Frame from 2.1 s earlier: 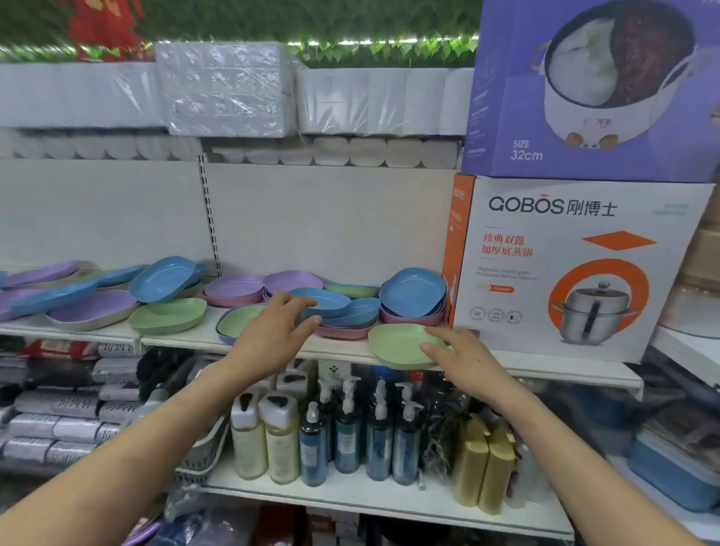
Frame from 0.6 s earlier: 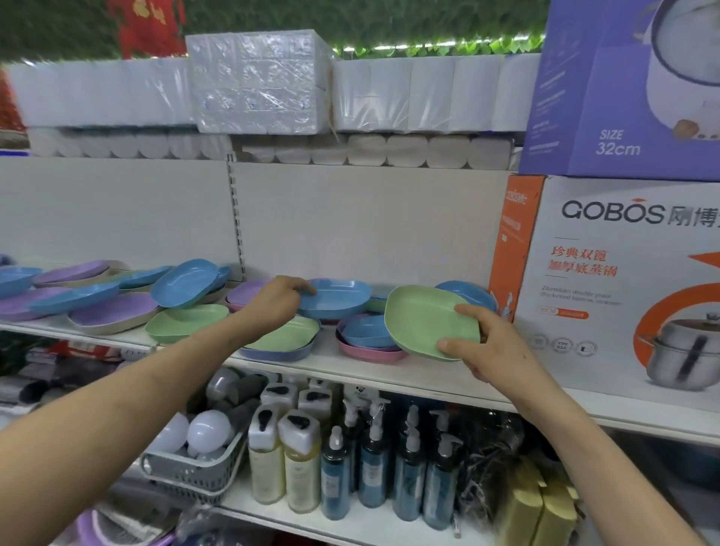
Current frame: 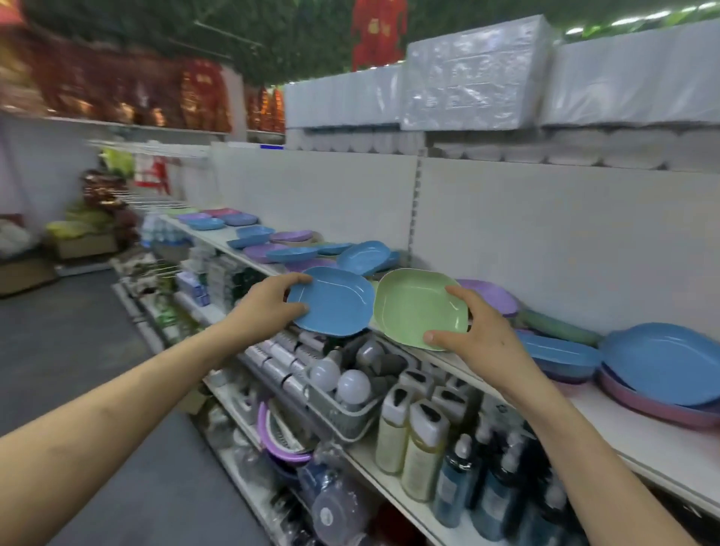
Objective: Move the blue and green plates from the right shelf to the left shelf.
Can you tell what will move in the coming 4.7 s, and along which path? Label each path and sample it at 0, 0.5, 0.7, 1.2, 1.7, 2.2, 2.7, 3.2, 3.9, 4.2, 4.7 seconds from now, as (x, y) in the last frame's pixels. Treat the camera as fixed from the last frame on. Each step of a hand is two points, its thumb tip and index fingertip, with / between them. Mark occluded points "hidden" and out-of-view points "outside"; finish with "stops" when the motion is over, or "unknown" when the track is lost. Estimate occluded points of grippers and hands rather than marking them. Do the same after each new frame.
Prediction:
blue plastic plate: (331, 301) (169, 321) (126, 320) (62, 306) (87, 289) (40, 293) outside outside (38, 223) (50, 221) (77, 212)
green plastic plate: (421, 308) (272, 311) (231, 306) (161, 288) (167, 267) (120, 270) (41, 251) (45, 241) (84, 219) (88, 216) (95, 210)
left hand: (300, 305)/(306, 280) (139, 335)/(139, 298) (96, 335)/(91, 299) (33, 318)/(29, 289) (68, 300)/(56, 277) (16, 301)/(3, 281) outside outside (23, 227)/(23, 215) (36, 224)/(38, 212) (65, 216)/(71, 204)
right hand: (420, 335)/(442, 284) (281, 336)/(293, 282) (242, 330)/(251, 276) (169, 307)/(178, 264) (176, 280)/(181, 249) (127, 278)/(128, 251) (51, 261)/(55, 234) (53, 248)/(57, 224) (90, 226)/(94, 208) (93, 222)/(99, 205) (98, 218)/(109, 203)

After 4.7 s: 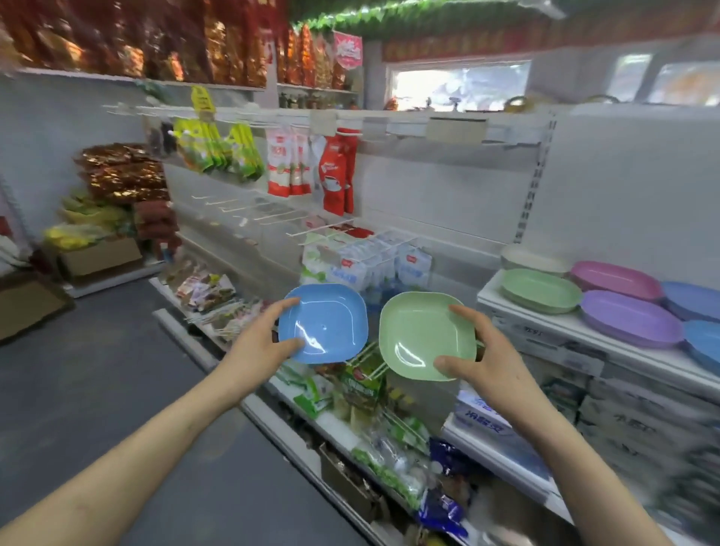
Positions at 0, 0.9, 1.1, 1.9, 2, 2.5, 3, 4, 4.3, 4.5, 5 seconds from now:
blue plastic plate: (324, 323) (505, 252) (516, 248) (470, 225) (464, 226) (457, 229) (553, 235) outside outside outside outside
green plastic plate: (428, 335) (622, 269) (631, 268) (551, 267) (541, 273) (538, 287) (537, 287) (537, 287) (537, 287) (537, 287) hidden
left hand: (299, 340)/(300, 299) (476, 266)/(485, 237) (485, 260)/(495, 232) (452, 237)/(463, 215) (447, 237)/(458, 216) (439, 240)/(449, 217) (531, 248)/(537, 223) outside outside outside outside
right hand: (440, 361)/(452, 306) (627, 296)/(662, 247) (635, 292)/(672, 245) (547, 283)/(576, 250) (541, 286)/(567, 255) (529, 292)/(565, 297) (639, 287)/(655, 276) outside outside outside unknown

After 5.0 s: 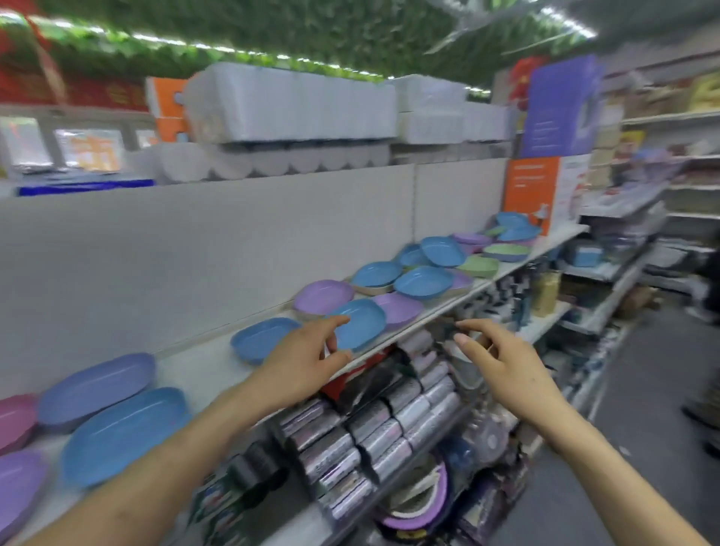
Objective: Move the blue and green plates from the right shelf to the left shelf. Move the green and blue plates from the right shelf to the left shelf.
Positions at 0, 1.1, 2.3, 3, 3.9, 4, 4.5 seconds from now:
left hand: (351, 350)/(352, 317) (638, 299)/(641, 278) (610, 237)/(603, 227) (577, 234)/(566, 225) (549, 224)/(537, 219) (541, 223)/(528, 217) (506, 231)/(505, 230)
right hand: (458, 336)/(455, 328) (694, 300)/(704, 286) (642, 231)/(636, 223) (594, 225)/(586, 219) (573, 218)/(562, 215) (566, 216)/(553, 215) (525, 225)/(513, 227)

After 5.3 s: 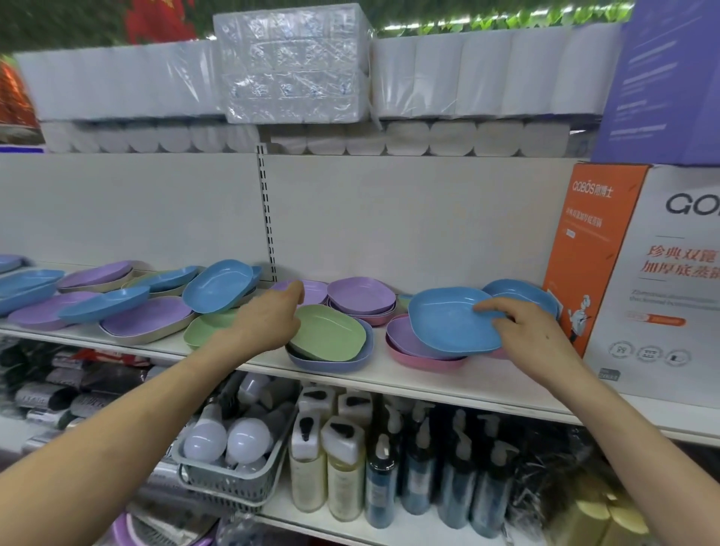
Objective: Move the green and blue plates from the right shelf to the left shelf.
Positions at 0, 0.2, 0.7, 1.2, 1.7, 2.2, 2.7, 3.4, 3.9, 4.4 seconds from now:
green plastic plate: (326, 332) (327, 320) (299, 303) outside outside outside outside outside outside outside
blue plastic plate: (456, 320) (459, 315) (419, 313) (189, 451) outside outside outside outside outside outside
left hand: (284, 315)/(295, 301) (283, 303)/(301, 295) (278, 329)/(271, 295) outside unknown
right hand: (505, 319)/(475, 308) (507, 318)/(476, 305) (441, 333)/(446, 285) (205, 491)/(206, 404) outside outside outside outside outside outside

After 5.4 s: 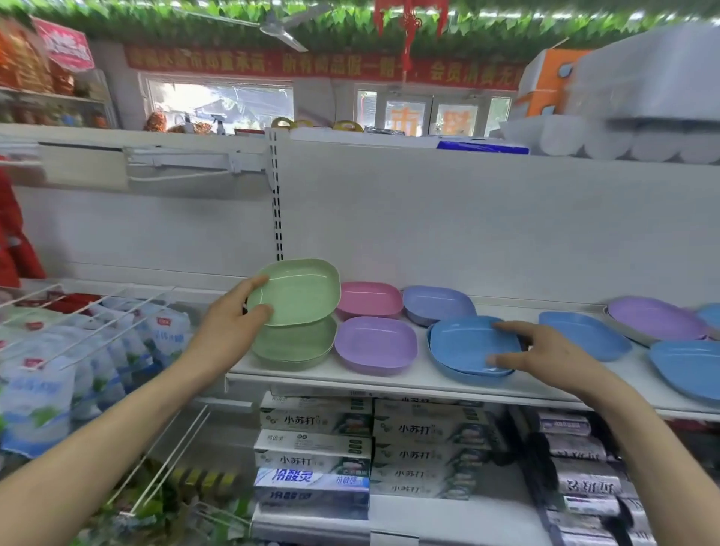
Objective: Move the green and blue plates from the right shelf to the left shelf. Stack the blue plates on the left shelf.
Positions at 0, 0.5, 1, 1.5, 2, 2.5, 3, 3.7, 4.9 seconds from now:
green plastic plate: (294, 292) (295, 326) (295, 334) stops
blue plastic plate: (584, 334) (584, 334) (584, 334) (584, 334) (584, 334) (585, 335) (579, 323) (521, 284) (406, 281)
blue plastic plate: (689, 367) (689, 367) (689, 367) (689, 367) (689, 367) (707, 371) (713, 363) (635, 307) (473, 344)
left hand: (266, 307)/(269, 278) (267, 326)/(278, 301) (268, 326)/(277, 312) (459, 318)/(464, 292) (574, 322)/(571, 306) (571, 328)/(556, 329) (550, 325)/(547, 310) (493, 292)/(498, 259) (379, 292)/(382, 266)
right hand: (488, 362)/(492, 328) (486, 358)/(481, 338) (513, 336)/(508, 321) (662, 374)/(658, 350) outside outside/(718, 351) outside (653, 323)/(663, 280) (492, 358)/(485, 314)

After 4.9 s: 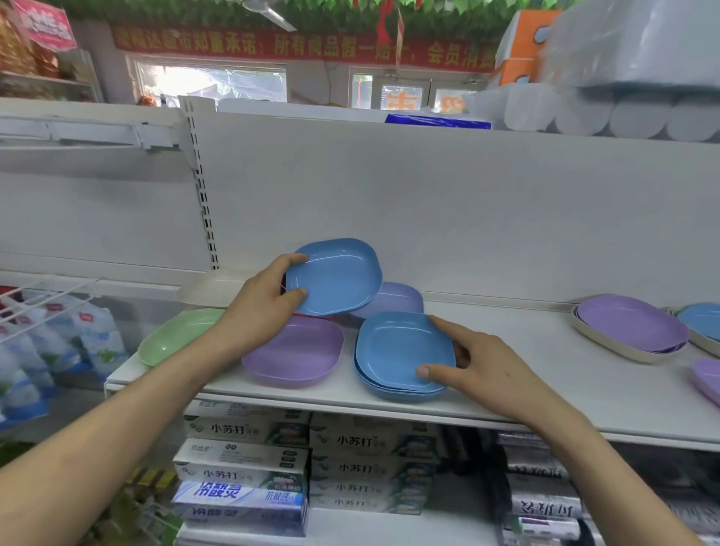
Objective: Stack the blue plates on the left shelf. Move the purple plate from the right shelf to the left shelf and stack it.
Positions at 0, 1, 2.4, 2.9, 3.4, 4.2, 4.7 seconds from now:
blue plastic plate: (334, 276) (403, 354) (394, 353) (394, 353) hidden hidden hidden
blue plastic plate: (405, 351) (404, 390) hidden hidden hidden hidden hidden
purple plastic plate: (709, 379) (709, 379) (719, 395) outside outside outside outside
left hand: (299, 289)/(305, 258) (383, 371)/(379, 328) (640, 329)/(616, 317) (652, 325)/(628, 318) outside outside outside
right hand: (422, 369)/(421, 315) (503, 310)/(494, 312) outside outside outside outside outside

